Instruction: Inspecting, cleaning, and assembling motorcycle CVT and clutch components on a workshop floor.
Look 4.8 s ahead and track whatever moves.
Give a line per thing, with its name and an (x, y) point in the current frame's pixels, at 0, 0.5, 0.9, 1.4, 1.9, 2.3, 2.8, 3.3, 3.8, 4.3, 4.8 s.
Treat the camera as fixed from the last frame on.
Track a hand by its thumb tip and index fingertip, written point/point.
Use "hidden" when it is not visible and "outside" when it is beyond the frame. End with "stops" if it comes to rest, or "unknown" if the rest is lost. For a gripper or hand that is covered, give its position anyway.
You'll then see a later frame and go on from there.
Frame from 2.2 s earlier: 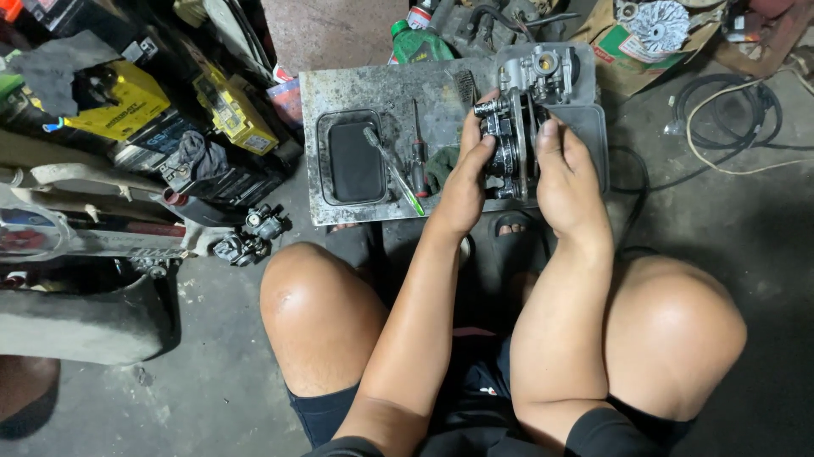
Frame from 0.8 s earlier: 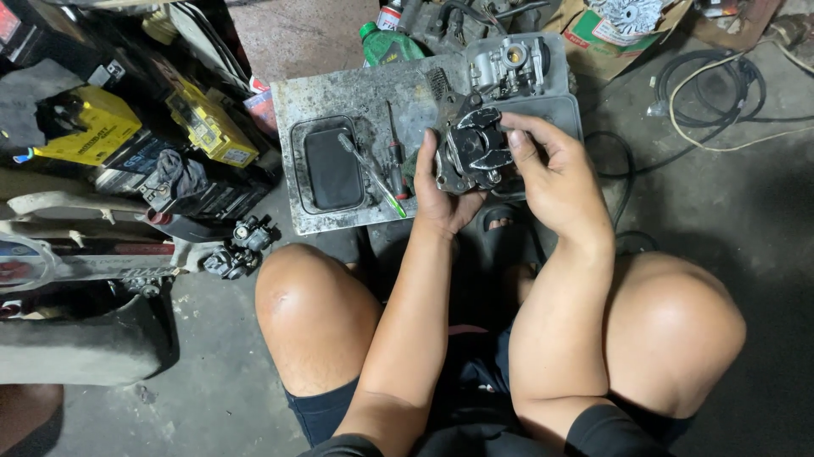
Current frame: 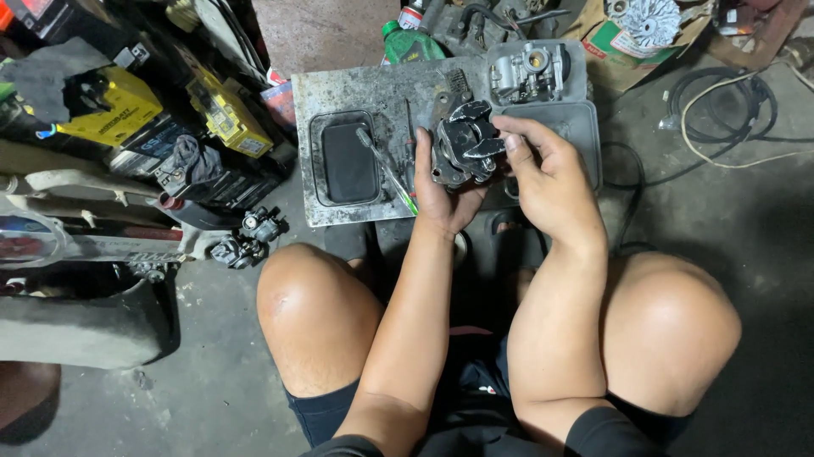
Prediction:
black brake caliper with metal bracket: (466, 140) (454, 142) (454, 147) (454, 151) (451, 152) (446, 154) (465, 158) (479, 158) (482, 155) (498, 146) (516, 143)
left hand: (413, 124)/(471, 117) (401, 135)/(459, 124) (406, 133)/(457, 123) (427, 153)/(454, 134) (426, 158)/(452, 136) (418, 152)/(453, 125) (435, 165)/(460, 137) (440, 145)/(468, 134) (451, 145)/(457, 115) (438, 140)/(471, 99) (427, 131)/(472, 85)
right hand: (507, 136)/(491, 120) (484, 146)/(480, 125) (483, 145)/(478, 124) (481, 150)/(473, 129) (478, 155)/(471, 133) (481, 152)/(481, 127) (500, 137)/(489, 126) (470, 159)/(486, 123) (474, 151)/(489, 121) (516, 128)/(514, 108) (554, 117)/(519, 108)

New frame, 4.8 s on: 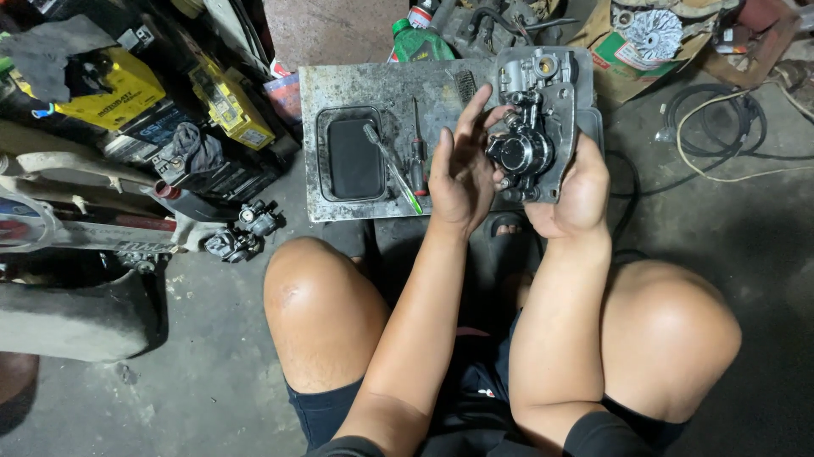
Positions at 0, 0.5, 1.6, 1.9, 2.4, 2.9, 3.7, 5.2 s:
black brake caliper with metal bracket: (532, 145) (517, 145) (490, 144) (501, 140) (497, 141) (501, 141) (487, 151) (494, 151)
left hand: (443, 129)/(488, 85) (460, 120)/(488, 94) (458, 118)/(483, 114) (507, 138)/(465, 89) (496, 137)/(470, 91) (502, 135)/(470, 90) (464, 133)/(460, 99) (485, 125)/(479, 101)
right hand: (572, 120)/(537, 110) (544, 128)/(546, 112) (499, 143)/(514, 116) (517, 127)/(518, 108) (521, 121)/(521, 111) (521, 121)/(520, 110) (526, 124)/(505, 113) (527, 123)/(511, 116)

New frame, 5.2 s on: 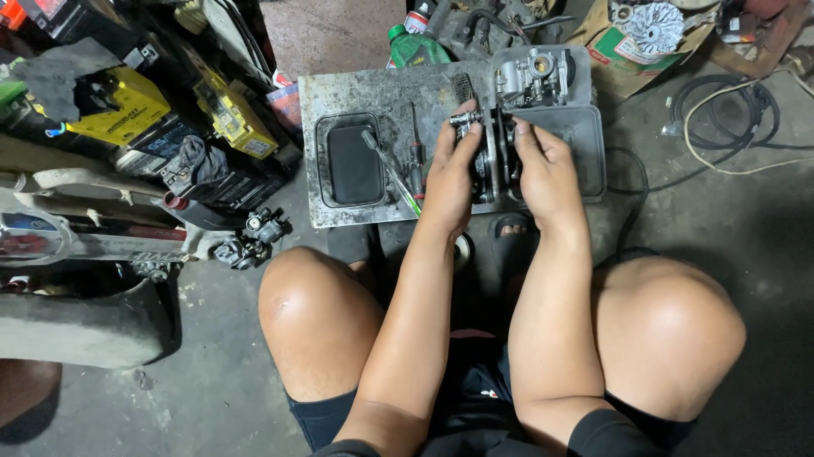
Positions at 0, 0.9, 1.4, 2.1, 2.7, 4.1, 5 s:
left hand: (476, 127)/(471, 103) (476, 136)/(460, 101) (512, 140)/(463, 97) (455, 138)/(466, 108) (499, 139)/(458, 86) (455, 121)/(454, 92) (481, 124)/(461, 96)
right hand: (520, 123)/(505, 116) (518, 132)/(504, 132) (529, 130)/(504, 135) (498, 141)/(502, 126) (519, 130)/(503, 127) (551, 114)/(495, 117) (556, 112)/(499, 111)

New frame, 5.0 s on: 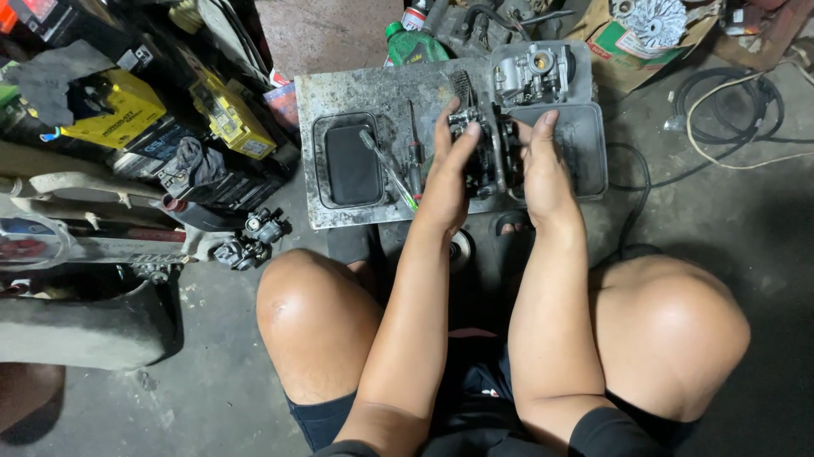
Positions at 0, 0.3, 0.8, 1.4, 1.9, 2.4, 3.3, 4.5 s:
black brake caliper with metal bracket: (487, 150) (488, 148) (489, 149) (492, 147) (483, 150) (480, 148) (481, 150) (499, 166)
left hand: (475, 122)/(456, 94) (480, 126)/(452, 100) (476, 122)/(458, 96) (477, 124)/(463, 94) (456, 122)/(460, 99) (453, 120)/(458, 96) (444, 127)/(456, 103) (461, 127)/(500, 114)
right hand: (552, 109)/(495, 109) (537, 102)/(486, 105) (549, 107)/(492, 106) (550, 103)/(493, 99) (550, 115)/(499, 115) (547, 114)/(496, 113) (555, 117)/(501, 117) (520, 139)/(512, 141)

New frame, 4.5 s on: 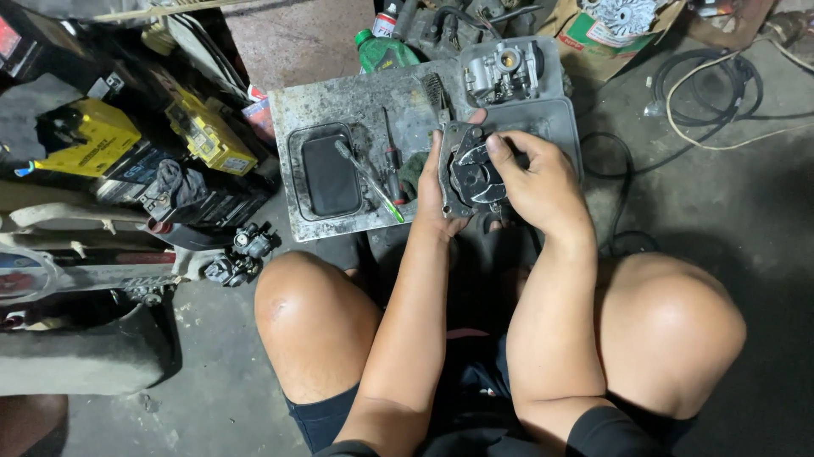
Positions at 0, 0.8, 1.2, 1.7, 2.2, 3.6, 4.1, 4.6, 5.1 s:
black brake caliper with metal bracket: (474, 169) (502, 168) (510, 167) (519, 149) (503, 153) (434, 167) (426, 168) (429, 171) (437, 165)
left hand: (435, 132)/(473, 115) (464, 126)/(503, 119) (476, 131)/(500, 108) (494, 110)/(522, 75) (476, 127)/(491, 90) (400, 152)/(421, 99) (390, 152)/(420, 103) (387, 149)/(430, 110) (389, 137)/(436, 113)
right hand: (491, 141)/(485, 143) (522, 138)/(516, 146) (535, 133)/(526, 134) (552, 106)/(529, 105) (549, 116)/(519, 132) (442, 141)/(437, 135) (436, 145)/(429, 144) (436, 148)/(434, 151) (451, 142)/(448, 149)

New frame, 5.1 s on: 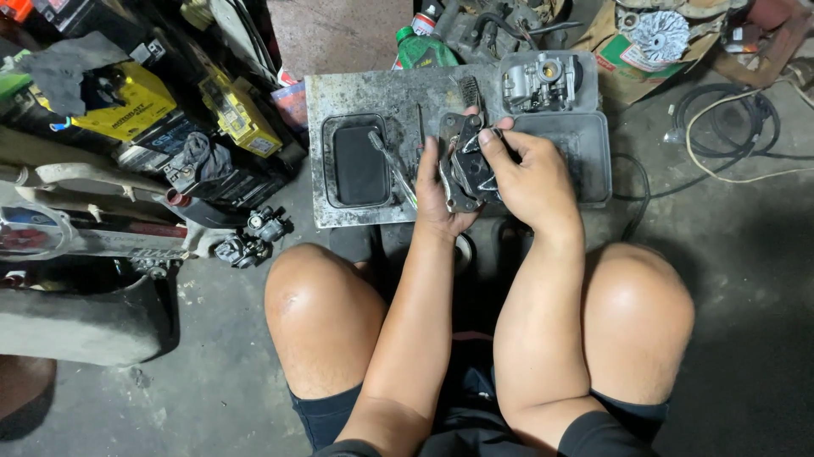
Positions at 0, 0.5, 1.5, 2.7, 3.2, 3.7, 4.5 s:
black brake caliper with metal bracket: (471, 161) (482, 155) (474, 152) (469, 149) (470, 149) (475, 153) (493, 154)
left hand: (427, 129)/(475, 110) (432, 132)/(478, 111) (420, 128)/(460, 103) (415, 139)/(431, 100) (417, 139)/(432, 99) (427, 144)/(439, 101) (430, 149)/(457, 98)
right hand: (490, 139)/(482, 147) (484, 162)/(482, 148) (487, 190)/(492, 112) (481, 196)/(478, 110) (481, 196)/(478, 108) (479, 177)/(483, 109) (487, 174)/(505, 114)

